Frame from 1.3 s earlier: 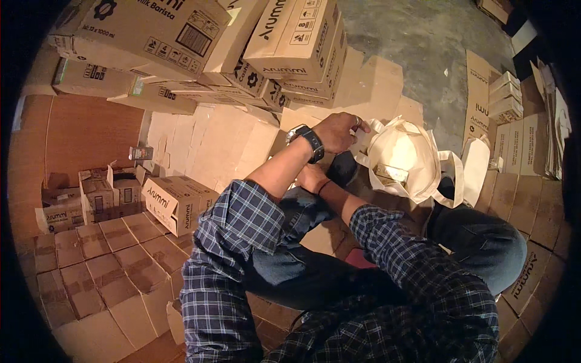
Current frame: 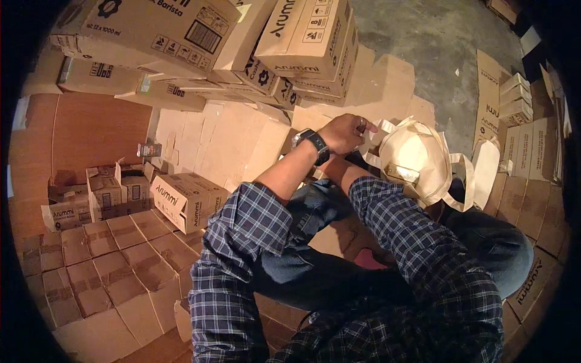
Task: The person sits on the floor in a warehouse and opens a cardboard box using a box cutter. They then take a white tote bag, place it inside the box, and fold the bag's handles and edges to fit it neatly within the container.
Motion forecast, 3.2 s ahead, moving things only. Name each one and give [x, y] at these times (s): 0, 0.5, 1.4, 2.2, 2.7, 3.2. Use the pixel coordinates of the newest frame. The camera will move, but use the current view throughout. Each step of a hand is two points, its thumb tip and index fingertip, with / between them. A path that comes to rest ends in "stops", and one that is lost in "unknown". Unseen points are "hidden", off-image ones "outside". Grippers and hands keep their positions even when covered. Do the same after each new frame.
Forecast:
white tote bag: [414, 163] [412, 162] [416, 162] [418, 147] [421, 167] [420, 164]
bunch of small white milk cartons: hidden hidden hidden [400, 195] [415, 144] [410, 151]
left hand: [359, 142]/[373, 134] [358, 142]/[372, 134] [361, 142]/[372, 133] [365, 139]/[370, 132] [384, 146]/[392, 142] [385, 149]/[389, 146]
right hand: [301, 156]/[301, 147] [293, 158]/[295, 151] [302, 154]/[303, 145] [401, 191]/[385, 153] [408, 142]/[408, 130] [388, 138]/[392, 127]

